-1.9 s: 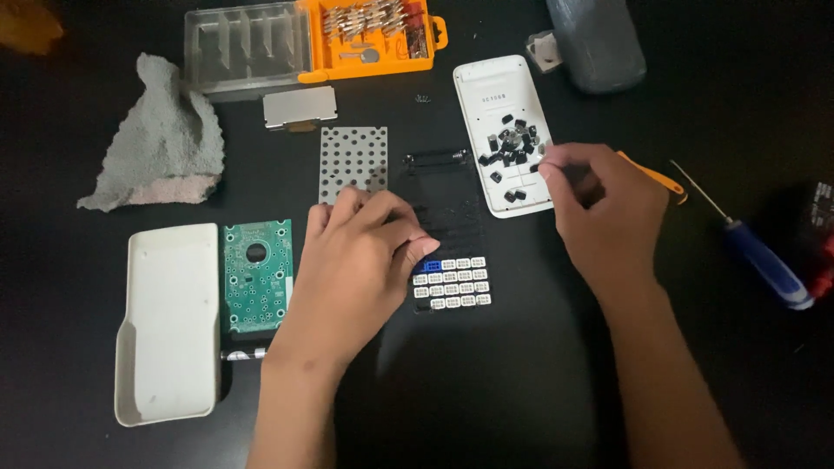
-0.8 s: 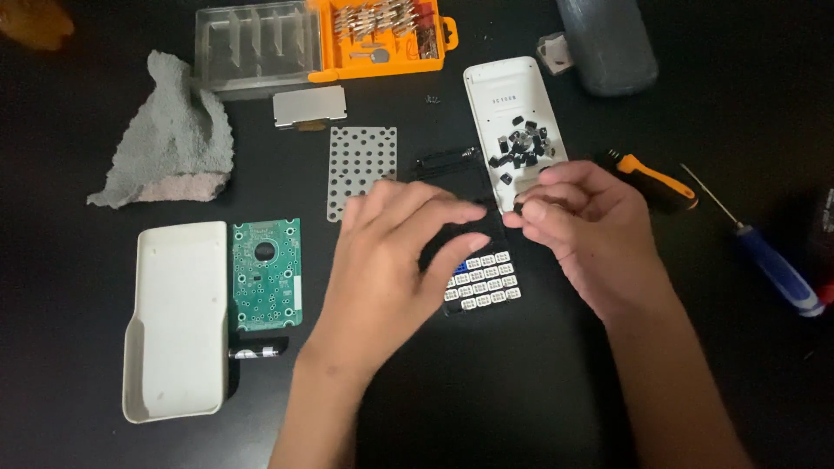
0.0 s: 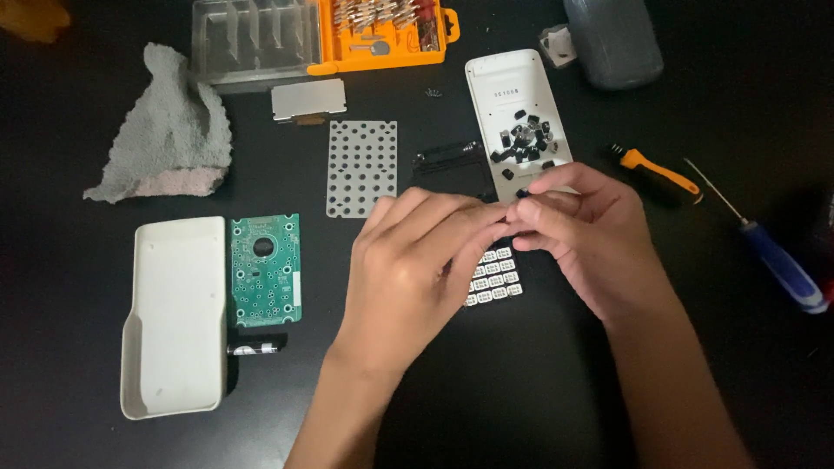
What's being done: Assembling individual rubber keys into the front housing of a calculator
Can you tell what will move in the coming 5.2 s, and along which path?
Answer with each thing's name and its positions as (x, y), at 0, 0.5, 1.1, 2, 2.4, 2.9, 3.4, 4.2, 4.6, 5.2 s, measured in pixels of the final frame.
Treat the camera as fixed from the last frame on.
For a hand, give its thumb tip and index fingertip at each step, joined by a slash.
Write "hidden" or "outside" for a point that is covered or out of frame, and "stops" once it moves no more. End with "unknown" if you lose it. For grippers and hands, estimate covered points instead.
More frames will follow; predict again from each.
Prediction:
left hand: (496, 226)/(512, 207) (436, 224)/(456, 205) (434, 244)/(447, 231) (425, 237)/(451, 230) (428, 267)/(438, 254) (432, 267)/(438, 255) (421, 256)/(435, 242) (436, 259)/(438, 236) (436, 258)/(438, 239) (444, 230)/(445, 221)
right hand: (520, 209)/(527, 190) (514, 211)/(513, 207) (504, 234)/(516, 212) (489, 248)/(516, 260) (491, 251)/(514, 256) (492, 250)/(517, 259) (492, 252)/(514, 256) (548, 187)/(556, 171) (537, 193)/(540, 178) (544, 188)/(549, 174)

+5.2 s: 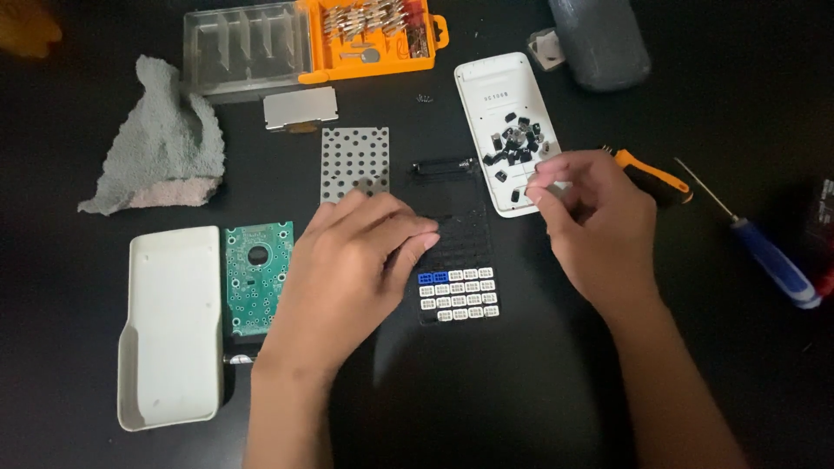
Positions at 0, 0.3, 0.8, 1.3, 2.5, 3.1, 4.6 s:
small black key: hidden hidden hidden hidden hidden (522, 188) (533, 174)
left hand: (432, 240)/(434, 230) (433, 237)/(435, 229) (436, 237)/(437, 229) (446, 227)/(450, 212) (494, 220)/(489, 211) (508, 194)/(514, 179) (533, 180)/(537, 161)
right hand: (533, 194)/(537, 180) (529, 193)/(539, 167) (513, 197)/(522, 178) (525, 191)/(551, 158) (543, 179)/(553, 150) (533, 175)/(539, 152) (545, 168)/(542, 147)

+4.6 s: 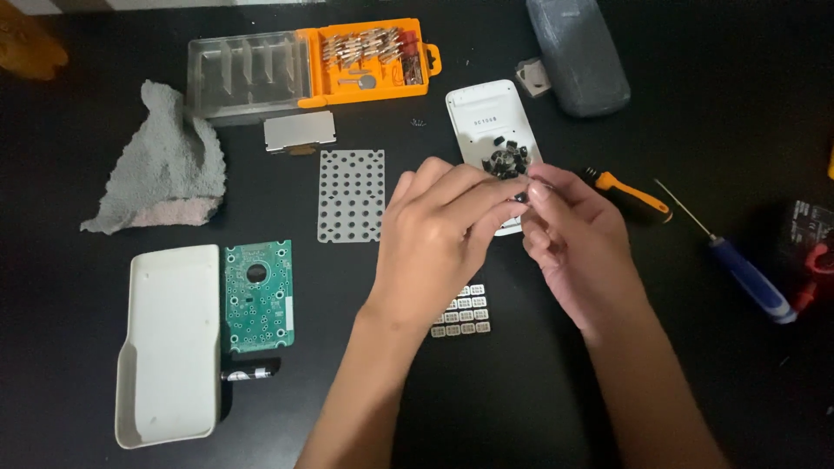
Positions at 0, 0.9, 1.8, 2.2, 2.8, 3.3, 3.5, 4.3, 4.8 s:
left hand: (521, 204)/(524, 186) (444, 201)/(442, 192) (488, 207)/(495, 197) (481, 210)/(485, 193) (481, 208)/(482, 195) (481, 208)/(483, 200) (484, 203)/(485, 193) (427, 234)/(442, 220) (465, 256)/(476, 245)
right hand: (533, 190)/(530, 171) (527, 189)/(537, 176) (521, 186)/(531, 159) (515, 187)/(495, 159) (504, 193)/(509, 161) (502, 194)/(509, 163) (505, 193)/(510, 165) (506, 185)/(508, 164) (504, 185)/(500, 168)

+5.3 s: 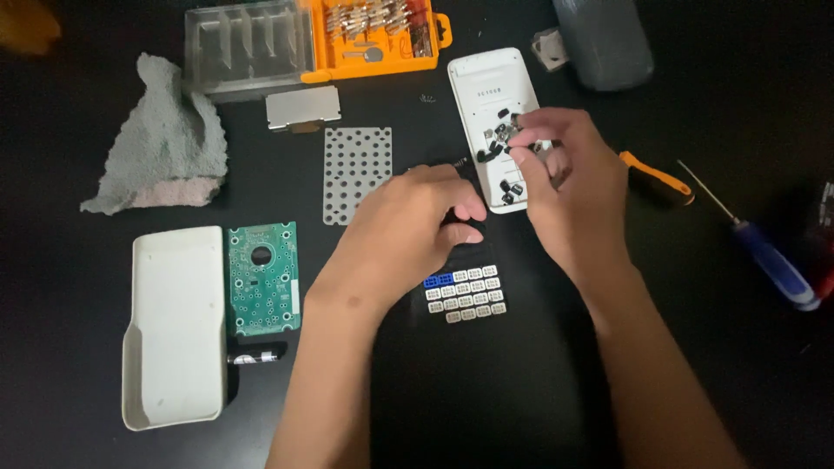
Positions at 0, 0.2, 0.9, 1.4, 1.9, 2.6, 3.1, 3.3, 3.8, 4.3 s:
small black key: (508, 147) (508, 152) (508, 169) (521, 165) (520, 170) (530, 170) (539, 172) (532, 175) (500, 221) (504, 247)
small black key: hidden hidden hidden (498, 175) (497, 174) (497, 170) (500, 168) (500, 170) (470, 167) (464, 159)
left hand: (472, 238)/(478, 225) (479, 205)/(487, 197) (497, 183)/(515, 164) (499, 187)/(522, 148) (496, 182)/(509, 170) (499, 174)/(517, 155) (507, 173)/(516, 162) (513, 180)/(507, 168) (484, 185)/(477, 164) (480, 173)/(467, 158)
right hand: (520, 156)/(522, 130) (513, 159)/(525, 121) (511, 179)/(506, 152) (522, 177)/(516, 149) (523, 181)/(516, 162) (533, 180)/(532, 169) (543, 182)/(545, 175) (536, 187)/(537, 178) (507, 228)/(491, 216) (505, 259)/(492, 240)

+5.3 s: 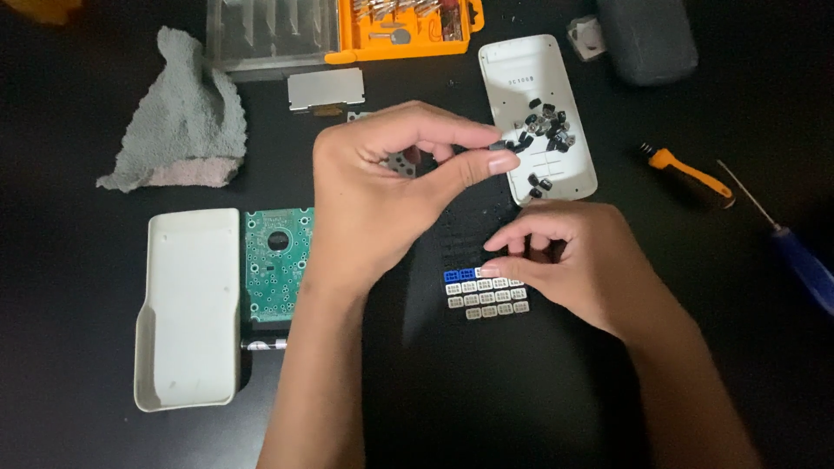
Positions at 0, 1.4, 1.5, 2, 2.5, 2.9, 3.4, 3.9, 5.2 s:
small black key: (498, 146) (502, 147) (502, 148) (506, 150) (535, 196) (530, 208) (496, 242) (511, 222) hidden
left hand: (509, 158)/(496, 141) (513, 160)/(499, 140) (513, 159)/(499, 141) (516, 163)/(504, 144) (533, 201)/(540, 188) (531, 216)/(536, 206) (490, 156)/(508, 147) (512, 238)/(519, 217) (451, 219)/(463, 214)
right hand: (483, 272)/(486, 254) (492, 262)/(494, 270) (493, 264)/(495, 271) (490, 266)/(488, 264) (553, 203)/(544, 169) (535, 214)/(536, 184) (504, 238)/(497, 218) (518, 221)/(514, 202) (487, 258)/(476, 240)

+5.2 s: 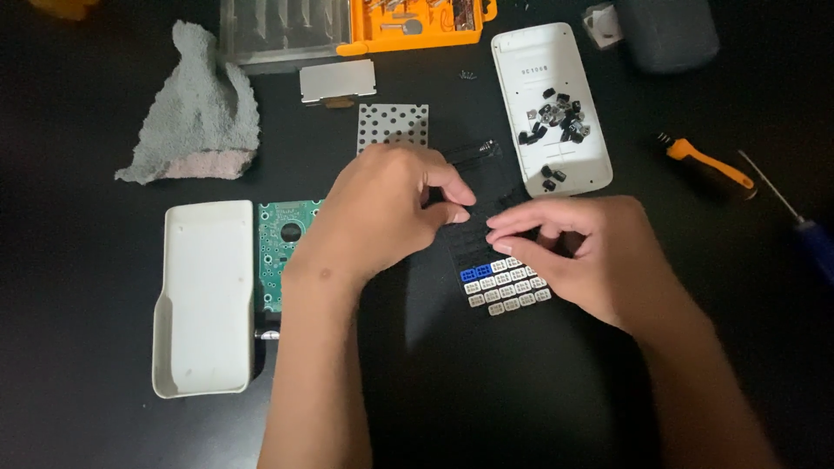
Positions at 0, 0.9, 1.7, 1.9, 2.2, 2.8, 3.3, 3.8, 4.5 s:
left hand: (460, 212)/(472, 206) (446, 194)/(470, 201) (449, 197)/(470, 201) (448, 197)/(469, 202) (449, 195)/(468, 203) (531, 195)/(530, 168) (539, 183)/(539, 180) (543, 201)/(538, 182) (534, 166)/(545, 161)
right hand: (496, 251)/(485, 233) (556, 189)/(560, 156) (563, 166)/(576, 142) (568, 168)/(568, 145) (539, 186)/(546, 163) (555, 180)/(567, 132) (551, 188)/(570, 137) (537, 197)/(551, 148) (582, 152)/(584, 122)

